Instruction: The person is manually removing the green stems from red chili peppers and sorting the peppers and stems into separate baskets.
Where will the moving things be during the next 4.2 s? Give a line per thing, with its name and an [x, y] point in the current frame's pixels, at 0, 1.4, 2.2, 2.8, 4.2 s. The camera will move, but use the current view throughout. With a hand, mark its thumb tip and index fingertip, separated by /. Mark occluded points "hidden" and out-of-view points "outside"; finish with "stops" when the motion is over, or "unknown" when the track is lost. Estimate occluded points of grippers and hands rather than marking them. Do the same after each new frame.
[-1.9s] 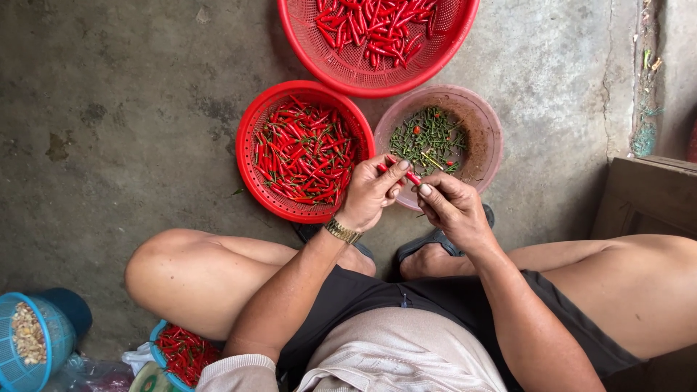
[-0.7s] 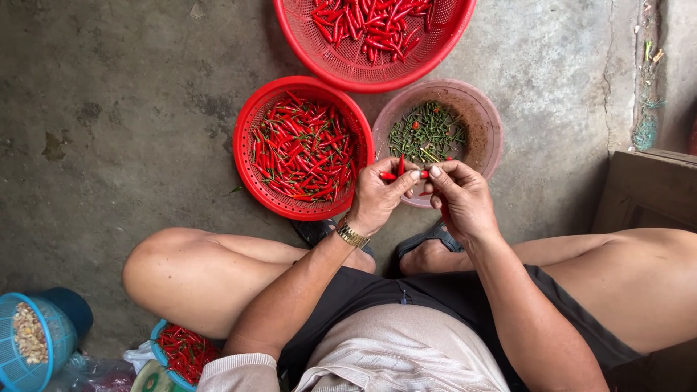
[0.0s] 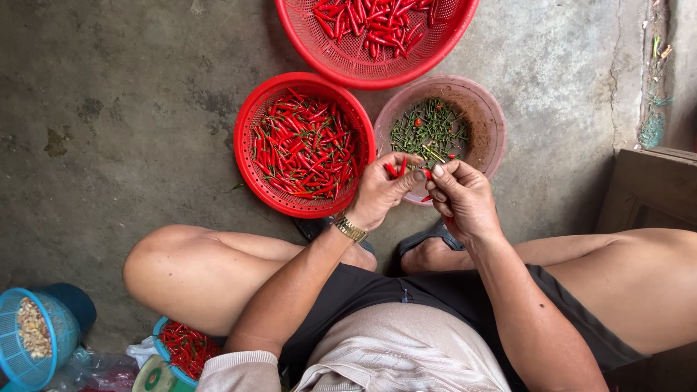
handful of red chili peppers: [428, 176] [432, 196] [443, 189] [413, 172] hidden
left hand: [423, 168]/[419, 166] [423, 179]/[420, 172] [420, 173]/[418, 175] [421, 176]/[417, 167] [387, 70]/[387, 38]
right hand: [439, 167]/[441, 176] [430, 171]/[421, 159] [466, 160]/[462, 156] [436, 168]/[435, 166] [433, 169]/[436, 167]

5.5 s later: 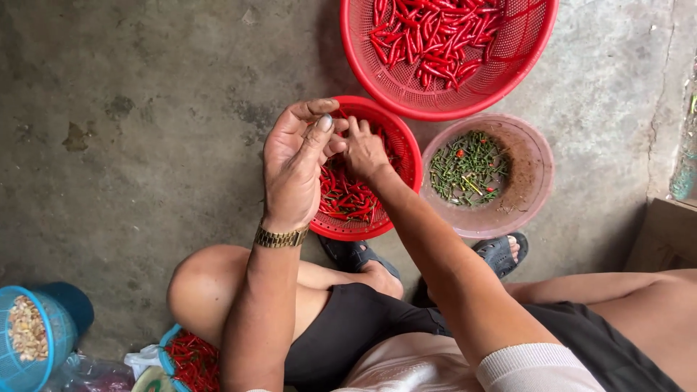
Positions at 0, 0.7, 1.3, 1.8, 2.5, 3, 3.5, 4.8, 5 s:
handful of red chili peppers: hidden [378, 170] [438, 179] [510, 228] [505, 218] [502, 221] [491, 230] [495, 230] [501, 225]
left hand: [327, 121]/[330, 106] [356, 130]/[355, 116] [401, 166]/[397, 152] [475, 230]/[472, 224] [483, 220]/[477, 213] [477, 208]/[476, 206] [463, 191]/[459, 205] [469, 194]/[471, 205] [460, 181]/[471, 192]
right hand: [348, 148]/[343, 143] [370, 189]/[370, 171] [434, 180]/[429, 174] [508, 226]/[503, 215] [502, 213]/[496, 206] [496, 218]/[490, 211] [479, 230]/[478, 231] [479, 226]/[479, 230] [490, 215]/[489, 218]

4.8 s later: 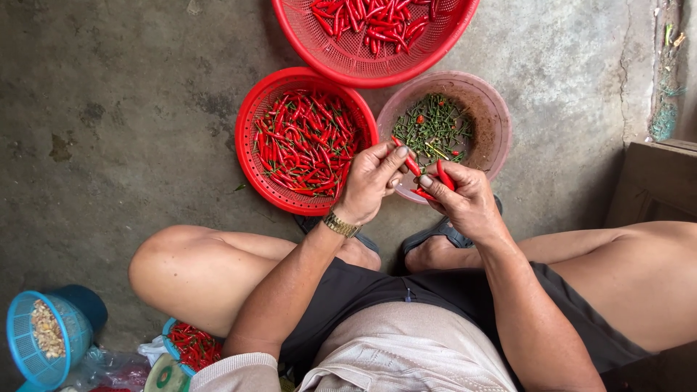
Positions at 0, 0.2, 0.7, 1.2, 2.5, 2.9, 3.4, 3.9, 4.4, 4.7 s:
handful of red chili peppers: [436, 181] [442, 176] [463, 158] [442, 169] [448, 170] [459, 165] [439, 162] [435, 174] [449, 173] [439, 173]
left hand: [404, 148]/[410, 159] [399, 137]/[412, 147] [441, 156]/[432, 145] [398, 154]/[400, 151] [404, 153]/[399, 150] [396, 131]/[395, 127] [437, 148]/[435, 151] [411, 148]/[405, 157] [413, 156]/[410, 159] [438, 183]/[434, 175]
right hand: [421, 179]/[422, 184] [430, 167]/[430, 171] [456, 147]/[450, 147] [435, 164]/[431, 166] [434, 176]/[433, 177] [437, 165]/[436, 168] [426, 171]/[424, 172] [425, 173]/[420, 176] [465, 148]/[456, 147] [457, 153]/[442, 147]

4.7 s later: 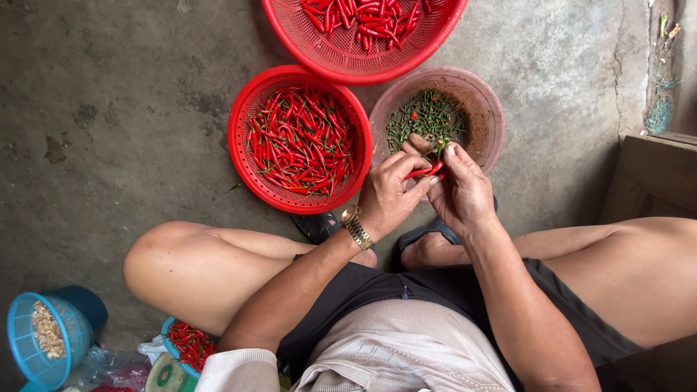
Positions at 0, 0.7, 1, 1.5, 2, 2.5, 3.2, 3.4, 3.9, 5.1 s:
handful of red chili peppers: [433, 171] [439, 166] [435, 172] [438, 170] [420, 161] [464, 166] [418, 146] [419, 148] hidden hidden
left hand: [432, 181]/[428, 172] [397, 150]/[393, 147] [407, 145]/[409, 147] [410, 152]/[410, 155] [419, 166]/[420, 164] [401, 120]/[400, 134] [431, 156]/[427, 149] [423, 143]/[414, 144] [369, 54]/[341, 7] [194, 105]/[180, 83]
right hand: [451, 150]/[436, 144] [424, 163]/[425, 166] [417, 168]/[419, 171] [457, 144]/[435, 131] [442, 151]/[429, 133] [438, 152]/[434, 148] [466, 146]/[437, 131] [428, 159]/[426, 154] [436, 155]/[437, 148] [289, 126]/[301, 102]

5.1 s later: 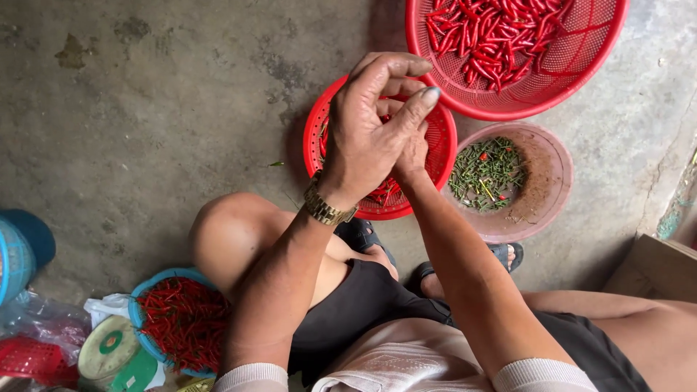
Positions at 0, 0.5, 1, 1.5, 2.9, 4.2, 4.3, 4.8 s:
handful of red chili peppers: hidden hidden hidden [479, 202] [536, 251] [534, 246] [532, 246] [514, 252]
left hand: [435, 100]/[427, 71] [438, 104]/[431, 79] [444, 106]/[439, 84] [461, 140]/[461, 129] [512, 216]/[513, 203] [515, 209]/[512, 206] [522, 217]/[516, 201] [523, 221]/[518, 222]
right hand: [381, 127]/[397, 108] [394, 144]/[389, 133] [405, 153]/[399, 157] [478, 190]/[466, 190] [549, 231]/[535, 227] [539, 229]/[531, 233] [540, 227]/[532, 233] [515, 235]/[509, 245]

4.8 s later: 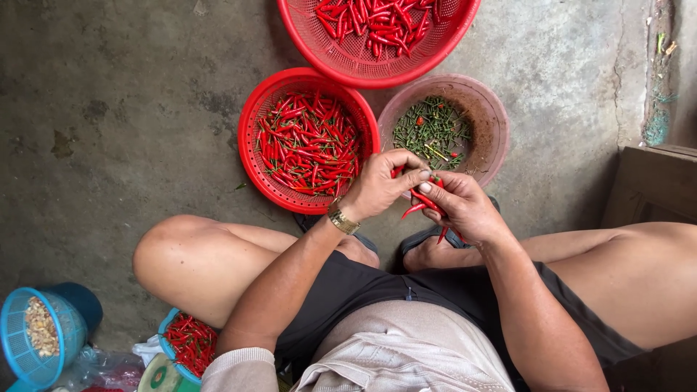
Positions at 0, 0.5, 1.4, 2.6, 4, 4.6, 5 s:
handful of red chili peppers: [428, 199] [429, 196] [425, 198] [441, 184] [439, 194] [429, 198] [439, 194]
left hand: [424, 167]/[424, 170] [421, 165]/[418, 168] [417, 165]/[418, 166] [409, 100]/[396, 75] [423, 175]/[420, 169] [411, 154]/[411, 162] [430, 174]/[426, 168]
right hand: [424, 182]/[424, 194] [428, 178]/[425, 189] [423, 181]/[420, 185] [449, 160]/[441, 169] [442, 163]/[432, 168] [428, 179]/[423, 187] [440, 162]/[436, 164]

